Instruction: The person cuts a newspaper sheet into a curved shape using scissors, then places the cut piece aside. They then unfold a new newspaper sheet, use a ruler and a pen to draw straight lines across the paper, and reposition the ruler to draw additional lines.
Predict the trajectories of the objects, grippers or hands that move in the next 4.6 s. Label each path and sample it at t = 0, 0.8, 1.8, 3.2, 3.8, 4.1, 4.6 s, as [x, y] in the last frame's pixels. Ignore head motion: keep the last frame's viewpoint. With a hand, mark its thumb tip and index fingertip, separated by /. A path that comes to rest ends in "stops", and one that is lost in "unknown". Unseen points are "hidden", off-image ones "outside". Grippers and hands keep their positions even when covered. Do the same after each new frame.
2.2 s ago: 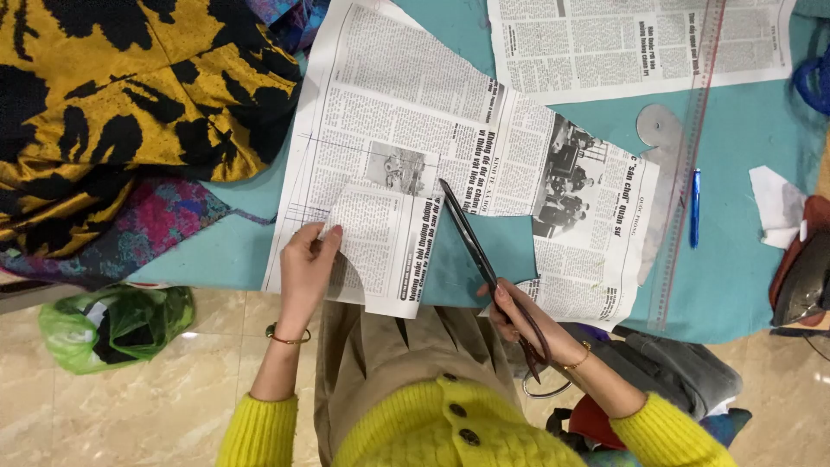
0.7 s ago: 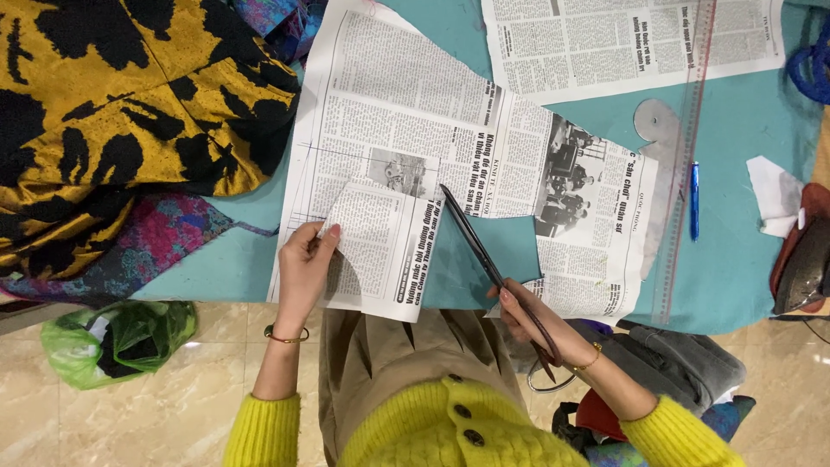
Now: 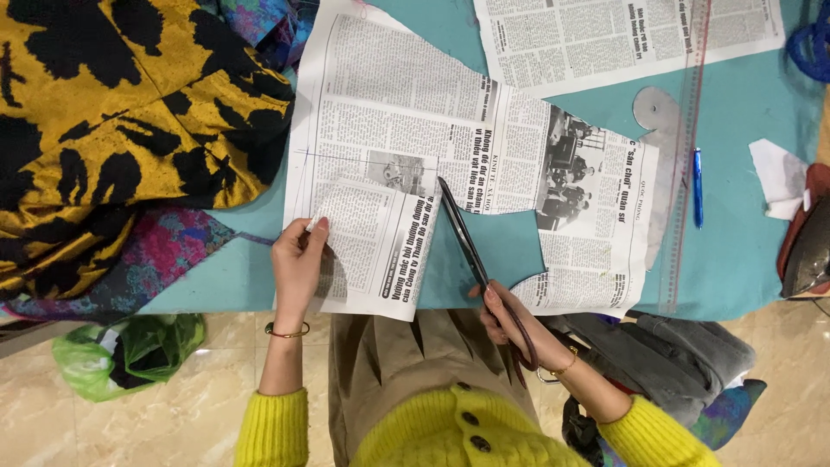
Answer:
large dark tailor's scissors: [482, 278] [464, 279] [464, 282] [479, 269] [531, 216] [534, 189] [527, 184]
newspaper bodice pattern piece with pen lines: [364, 241] [362, 242] [360, 242] [369, 245] [417, 260] stops
left hand: [324, 225]/[329, 237] [315, 222]/[322, 233] [316, 222]/[323, 235] [325, 232]/[340, 222] [439, 242]/[420, 212] [442, 237]/[421, 213] [443, 235]/[422, 213]
right hand: [486, 286]/[470, 297] [467, 281]/[447, 304] [468, 286]/[451, 293] [493, 276]/[459, 286] [546, 224]/[522, 220] [555, 188]/[528, 193] [544, 187]/[517, 185]

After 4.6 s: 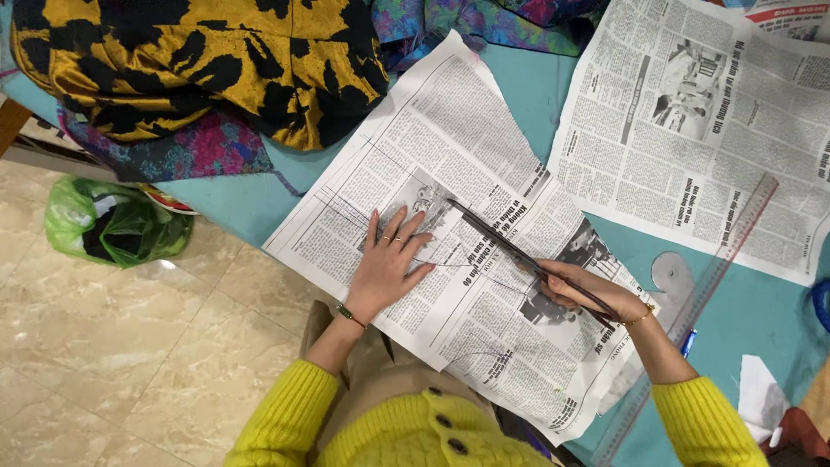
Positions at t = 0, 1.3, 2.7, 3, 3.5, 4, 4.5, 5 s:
large dark tailor's scissors: [529, 265] [532, 271] [496, 247] [489, 239] [475, 229] [465, 222] [459, 217] [448, 213]
left hand: [437, 267]/[430, 239] [413, 205]/[395, 178] [409, 206]/[391, 177] [408, 205]/[386, 175] [407, 205]/[383, 172] stops
right hand: [542, 273]/[521, 262] [547, 281]/[528, 268] [503, 252]/[494, 249] [487, 253]/[482, 250] [469, 242]/[469, 240] [457, 230]/[462, 232] [451, 225]/[457, 229] [441, 222]/[448, 229]

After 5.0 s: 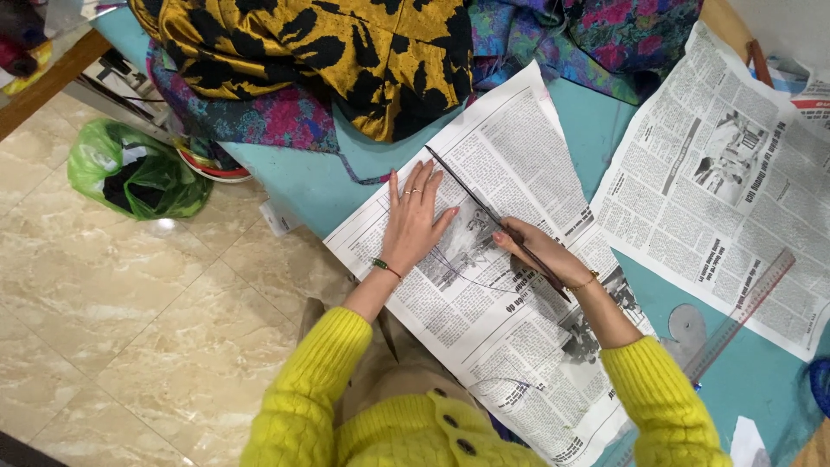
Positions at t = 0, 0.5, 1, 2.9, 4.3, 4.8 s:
large dark tailor's scissors: [499, 224] [535, 252] [573, 342] [576, 434] [578, 410] [574, 408]
newspaper bodice pattern piece with pen lines: [444, 274] [443, 270] [464, 289] [579, 265] [645, 261] [645, 261]
left hand: [458, 209]/[441, 173] [387, 276]/[344, 254] [406, 284]/[414, 264] [525, 321]/[563, 325] [523, 329]/[559, 328] [525, 329]/[561, 326]
right hand: [494, 231]/[493, 240] [540, 262]/[524, 270] [576, 361]/[546, 344] [583, 459]/[551, 422] [583, 423]/[559, 392] [576, 419]/[554, 390]

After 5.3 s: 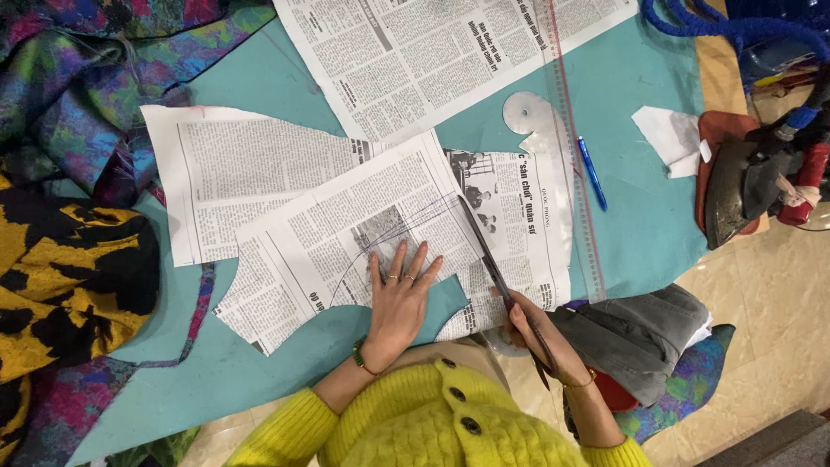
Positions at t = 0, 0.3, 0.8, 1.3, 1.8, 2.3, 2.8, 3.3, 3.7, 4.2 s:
large dark tailor's scissors: [504, 292] [497, 281] [492, 268] [490, 264] [487, 257] [481, 249] [478, 245] stops
left hand: [425, 285]/[441, 258] [423, 289]/[444, 263] [425, 295]/[447, 269] [423, 298]/[447, 272] [423, 302]/[449, 276] stops
right hand: [512, 308]/[490, 292] [505, 295]/[483, 282] [499, 278]/[474, 266] [499, 276]/[477, 269] [493, 268]/[474, 262] [486, 258]/[469, 255] [480, 250]/[466, 247] [475, 243]/[462, 240] [473, 244]/[463, 243] [484, 249]/[471, 248]

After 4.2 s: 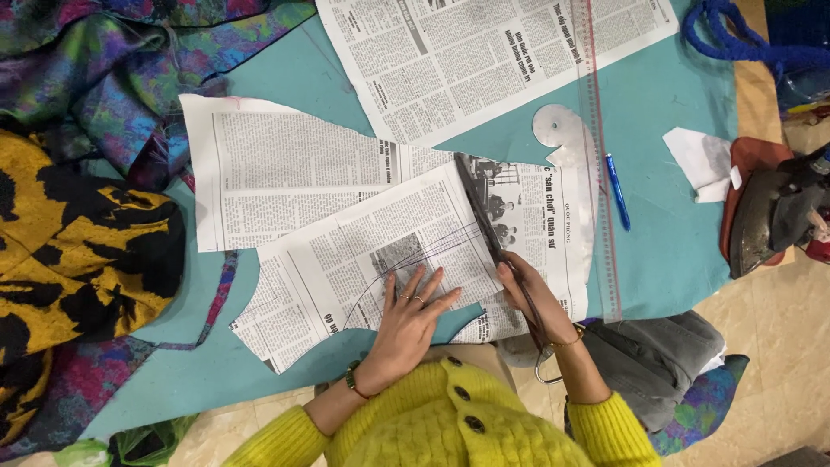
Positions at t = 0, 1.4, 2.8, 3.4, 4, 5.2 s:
large dark tailor's scissors: [499, 257] [642, 199] [634, 174] stops
newspaper bodice pattern piece with pen lines: [372, 263] [282, 271] [317, 271] [324, 282] [295, 286] [344, 287]
large newspaper sheet with curved cutout: [396, 166] [396, 166] [416, 53] [399, 24] [410, 54] [432, 70]
left hand: [434, 313]/[461, 291] [198, 331]/[220, 316] [239, 363]/[229, 400] [293, 382]/[268, 406] [290, 376]/[280, 348] [412, 234]/[399, 233]
right hand: [501, 262]/[487, 259] [618, 213]/[645, 199] [445, 10]/[469, 18] [434, 19]/outside [453, 216]/[435, 203] [502, 226]/[499, 218]

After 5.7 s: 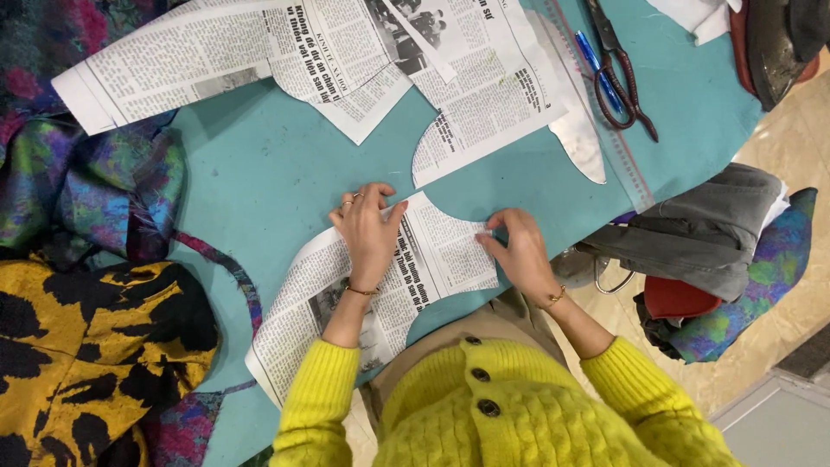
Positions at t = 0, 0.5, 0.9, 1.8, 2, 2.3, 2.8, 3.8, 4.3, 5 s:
left hand: [405, 207]/[392, 201] [399, 208]/[383, 195] [398, 210]/[377, 190] [406, 203]/[400, 189] [406, 203]/[412, 188] stops
right hand: [479, 241]/[491, 231] [464, 233]/[470, 221] [457, 231]/[465, 222] [442, 184]/[441, 178] [438, 179]/[443, 181] [437, 179]/[447, 184] [522, 104]/[561, 69] [531, 93]/[564, 98] [532, 93]/[565, 98] [544, 168]/[558, 150]

